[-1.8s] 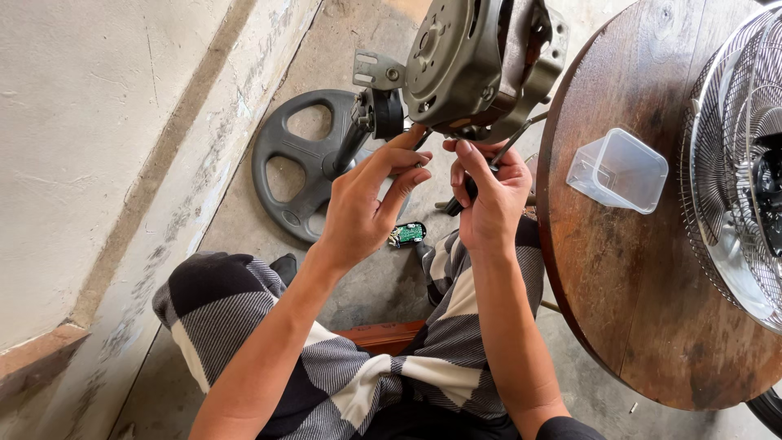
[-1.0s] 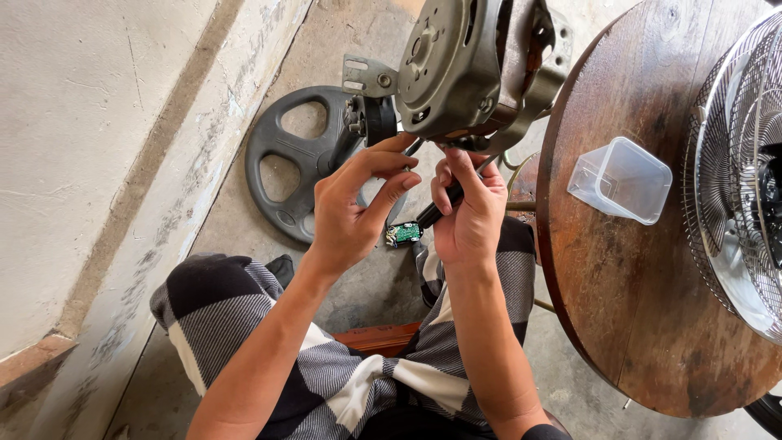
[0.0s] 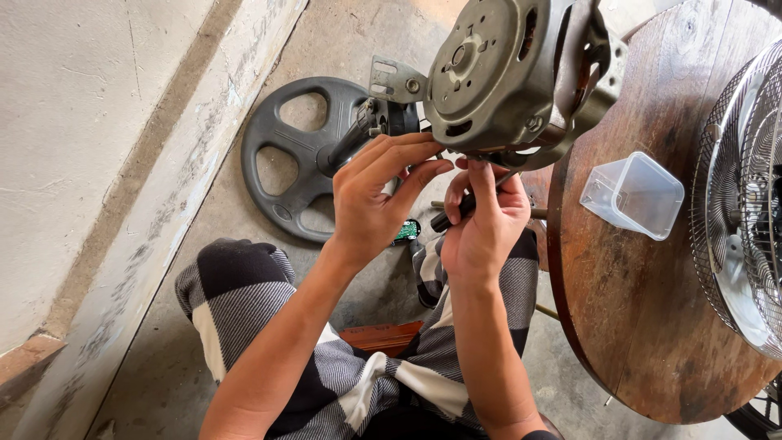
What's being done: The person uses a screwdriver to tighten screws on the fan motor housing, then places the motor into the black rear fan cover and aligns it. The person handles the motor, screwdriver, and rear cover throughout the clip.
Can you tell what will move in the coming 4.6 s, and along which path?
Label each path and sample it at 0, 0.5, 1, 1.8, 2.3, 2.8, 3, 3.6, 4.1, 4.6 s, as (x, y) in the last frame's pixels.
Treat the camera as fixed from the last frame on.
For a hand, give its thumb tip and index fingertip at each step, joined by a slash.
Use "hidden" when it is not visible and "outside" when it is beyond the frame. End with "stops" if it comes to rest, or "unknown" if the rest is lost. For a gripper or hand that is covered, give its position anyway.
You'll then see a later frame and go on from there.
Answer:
black-handled screwdriver: (479, 197) (478, 194) (480, 195) (480, 207) (485, 200) (494, 197) (495, 192) stops
left hand: (441, 166)/(442, 146) (442, 166)/(444, 146) (446, 165)/(447, 148) (440, 163)/(439, 147) (436, 160)/(431, 130) (434, 154)/(428, 128) (435, 153)/(428, 126) (438, 159)/(437, 138) (436, 157)/(430, 135) (437, 144)/(436, 129)
right hand: (483, 161)/(475, 158) (488, 158)/(477, 159) (492, 157)/(479, 160) (484, 180)/(476, 164) (482, 164)/(474, 166) stops

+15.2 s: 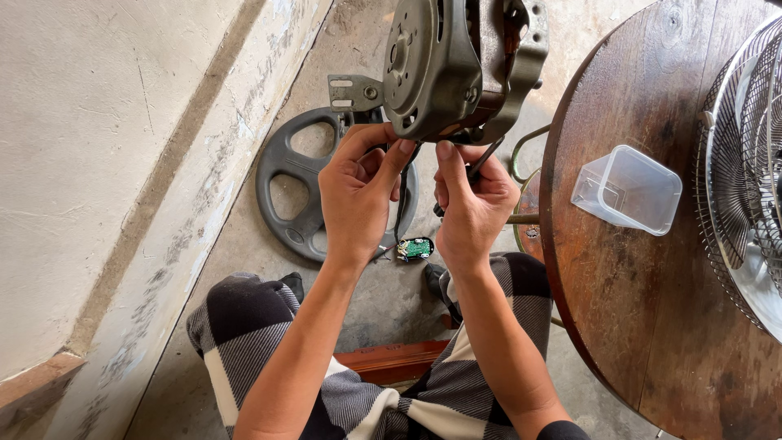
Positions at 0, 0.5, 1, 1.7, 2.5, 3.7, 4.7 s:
black-handled screwdriver: (468, 177) (469, 176) (470, 175) (469, 175) (469, 173) (462, 178) (455, 187)

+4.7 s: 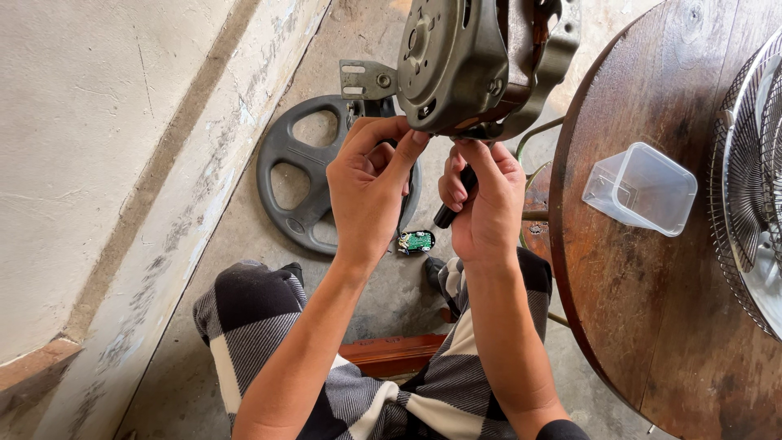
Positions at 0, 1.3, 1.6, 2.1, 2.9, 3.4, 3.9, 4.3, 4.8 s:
right hand: (471, 136)/(464, 147) (468, 138)/(465, 151) (469, 137)/(463, 151) (470, 137)/(466, 155) (466, 139)/(470, 158) stops

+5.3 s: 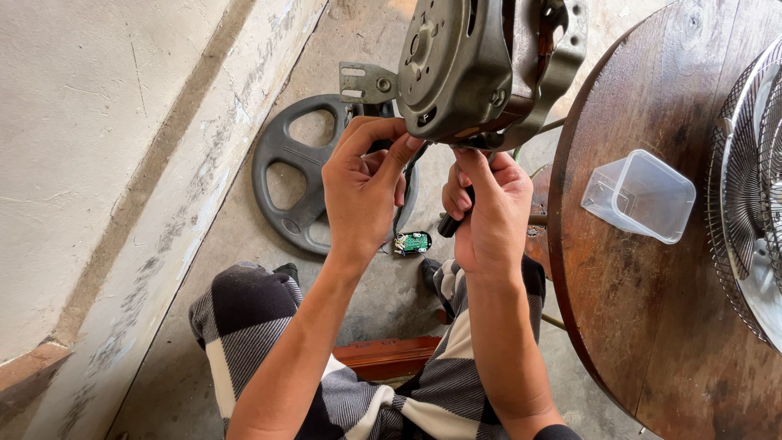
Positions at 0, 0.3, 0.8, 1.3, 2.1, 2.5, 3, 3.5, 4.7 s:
left hand: (417, 137)/(417, 130) (416, 143)/(419, 129) (418, 141)/(417, 127) (422, 141)/(418, 130) (421, 144)/(421, 132) (418, 141)/(416, 127) (403, 157)/(413, 136) (412, 168)/(419, 143) (413, 166)/(421, 134)
right hand: (467, 145)/(465, 162) (467, 144)/(468, 163) (465, 145)/(468, 164) (468, 149)/(465, 157) (468, 148)/(465, 168) (464, 148)/(463, 168) (463, 152)/(460, 164) (477, 159)/(465, 157) (477, 169)/(463, 147)

